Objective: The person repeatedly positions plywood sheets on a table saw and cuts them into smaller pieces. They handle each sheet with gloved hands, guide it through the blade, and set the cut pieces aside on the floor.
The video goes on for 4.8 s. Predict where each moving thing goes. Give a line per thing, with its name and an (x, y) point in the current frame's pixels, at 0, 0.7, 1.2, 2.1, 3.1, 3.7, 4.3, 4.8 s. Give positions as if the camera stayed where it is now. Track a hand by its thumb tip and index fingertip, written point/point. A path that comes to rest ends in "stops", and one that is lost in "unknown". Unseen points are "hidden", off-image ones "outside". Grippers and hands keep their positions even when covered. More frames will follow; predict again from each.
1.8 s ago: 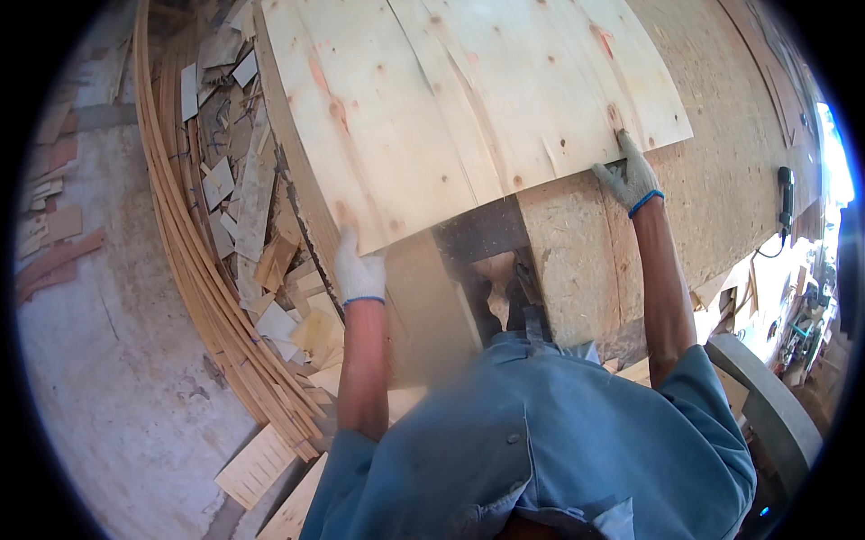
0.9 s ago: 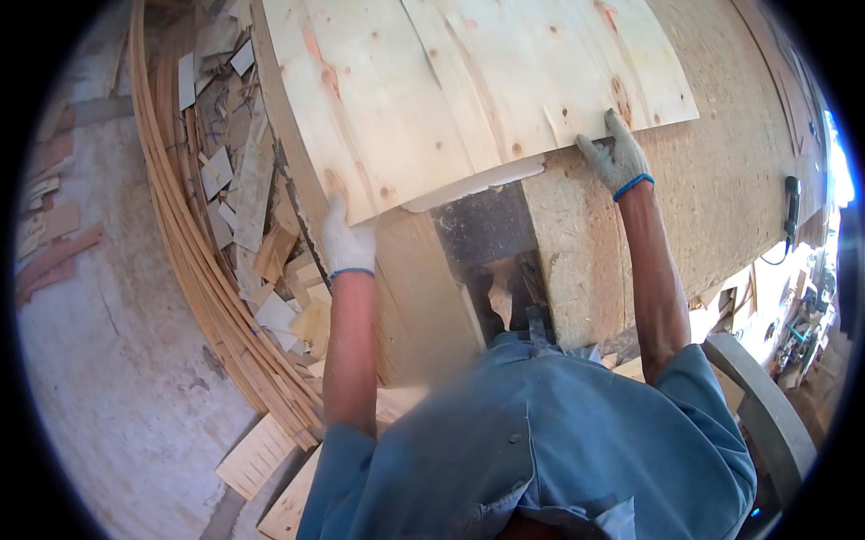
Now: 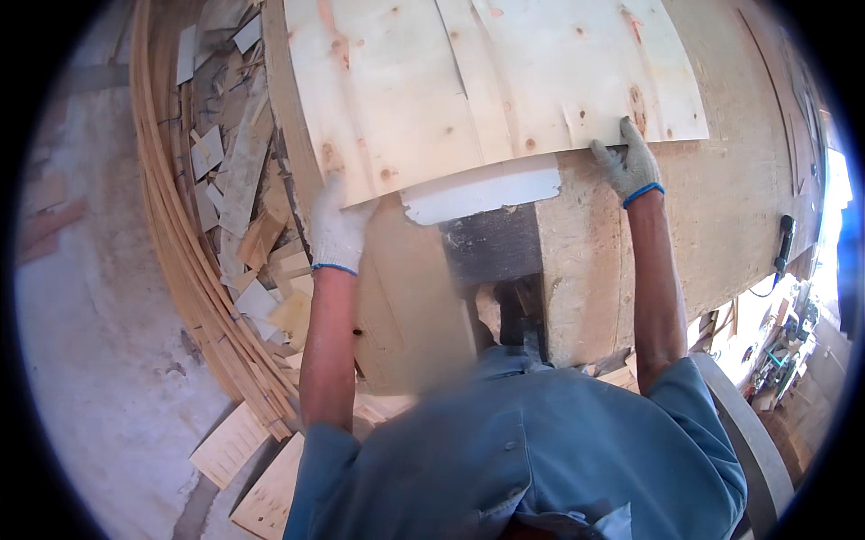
narrow plywood strip: (378, 67) (373, 65) (375, 54) (337, 90) (261, 93) (328, 148) (480, 256) (482, 247)
wide knotted plywood sheet: (561, 51) (550, 53) (550, 47) (673, 48) stops
left hand: (333, 174)/(346, 162) (333, 159)/(345, 149) (327, 141)/(334, 136) (310, 228)/(313, 216) (174, 249)/(198, 206) (304, 298)/(309, 271) (469, 348)/(463, 328) (401, 270)/(397, 248)
right hand: (593, 142)/(610, 122) (597, 109)/(612, 99) (583, 103)/(611, 82) (758, 96)/(741, 97) (589, 283)/(567, 287) (520, 327)/(511, 314) (594, 352)/(582, 336) (623, 300)/(618, 293)

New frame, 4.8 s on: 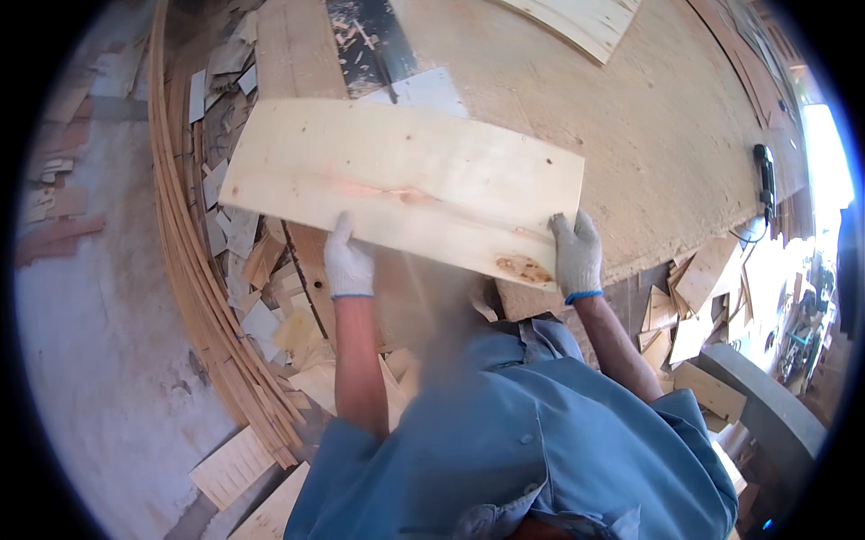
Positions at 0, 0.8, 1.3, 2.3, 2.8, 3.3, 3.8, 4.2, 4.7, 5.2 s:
narrow plywood strip: (406, 182) (336, 184) (336, 176) (362, 197) (586, 170) (759, 285) hidden hidden hidden hidden
wide knotted plywood sheet: (584, 19) (584, 19) (584, 19) (584, 19) (584, 19) (584, 19) (584, 19) (584, 19) outside outside
left hand: (347, 215)/(347, 202) (308, 239)/(307, 232) (311, 236)/(308, 229) (311, 248)/(311, 235) (609, 287)/(603, 277) (727, 316)/(735, 303) (625, 143)/(628, 146) (571, 66)/(549, 53) (575, 79)/(556, 61) (580, 64)/(551, 53)
right hand: (558, 218)/(556, 218) (462, 123)/(469, 115) (461, 120)/(469, 110) (520, 176)/(526, 169) (597, 343)/(594, 344) (697, 353)/(691, 339) (695, 254)/(682, 252) (688, 104)/(680, 108) outside outside

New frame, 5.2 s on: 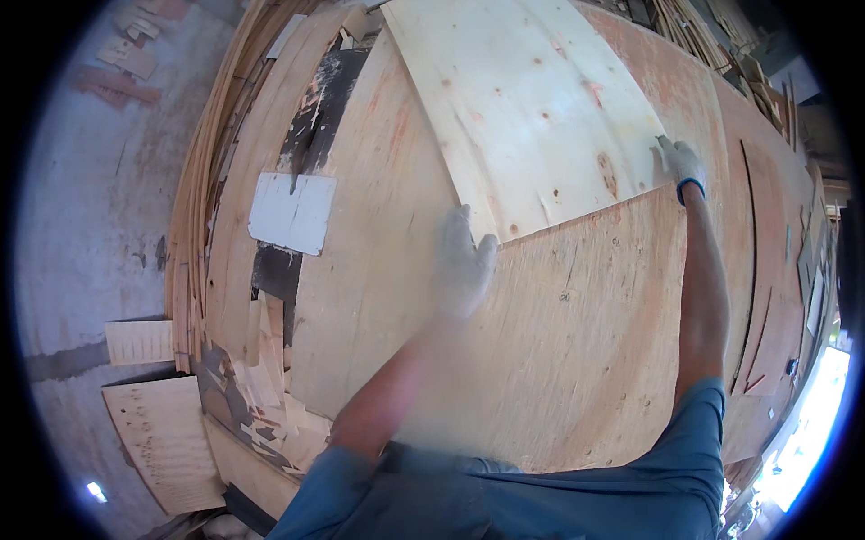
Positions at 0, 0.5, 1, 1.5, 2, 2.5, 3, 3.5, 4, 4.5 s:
wide knotted plywood sheet: (530, 108) (473, 163) (244, 358) (210, 348) (337, 355) (314, 412) (273, 377) (266, 379) (233, 381) (224, 380)
left hand: (485, 239)/(464, 211) (393, 281)/(402, 271) (208, 341)/(248, 329) (128, 310)/(153, 293) (326, 321)/(340, 318) (287, 403)/(292, 403) (261, 414)/(265, 408) (281, 415)/(289, 412) (213, 381)/(218, 375) (249, 392)/(265, 381)
right hand: (661, 142)/(674, 154) (646, 228)/(651, 242) (705, 350)/(683, 341) (779, 342)/(726, 379) (580, 365)/(571, 381) (483, 469)/(476, 473) (329, 461)/(334, 462) (323, 449)/(327, 448) (422, 424)/(439, 424) (424, 408)/(440, 410)

